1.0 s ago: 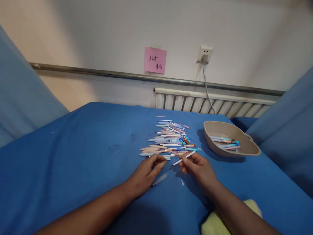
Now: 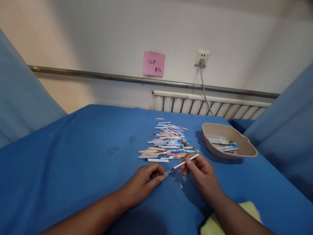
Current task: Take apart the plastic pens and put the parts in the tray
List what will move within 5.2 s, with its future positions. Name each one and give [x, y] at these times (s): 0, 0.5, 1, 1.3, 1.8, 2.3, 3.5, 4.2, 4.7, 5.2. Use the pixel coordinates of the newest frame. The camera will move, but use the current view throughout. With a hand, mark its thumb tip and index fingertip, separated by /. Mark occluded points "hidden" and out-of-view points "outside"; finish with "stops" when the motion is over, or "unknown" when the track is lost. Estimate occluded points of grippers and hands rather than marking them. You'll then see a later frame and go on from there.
white pen refill: [185, 163] [182, 165] [182, 166] [179, 172] [170, 170] [165, 163] [163, 159] [164, 159] [164, 161] [166, 162]
translucent gray pen front barrel: [164, 176] [164, 176] [164, 177] [166, 178] [165, 177] [162, 172] [159, 167] stops
pink patterned pen rear barrel: [181, 170] [181, 170] [181, 170] [181, 170] [181, 170] [186, 166] [184, 168] [189, 163] [187, 158] [191, 159]
left hand: [164, 178]/[164, 180] [165, 178]/[165, 180] [167, 178]/[166, 180] [169, 180]/[169, 180] [168, 177]/[167, 179] [166, 171]/[165, 171] [163, 166]/[161, 168] [164, 166]/[161, 168] [165, 169]/[162, 168] [165, 170]/[163, 169]
right hand: [187, 159]/[186, 164] [182, 163]/[182, 167] [181, 164]/[183, 170] [176, 171]/[178, 175] [182, 168]/[174, 159] [190, 158]/[186, 154] [188, 171]/[183, 167] [194, 165]/[189, 165] [185, 158]/[187, 159] [187, 157]/[192, 162]

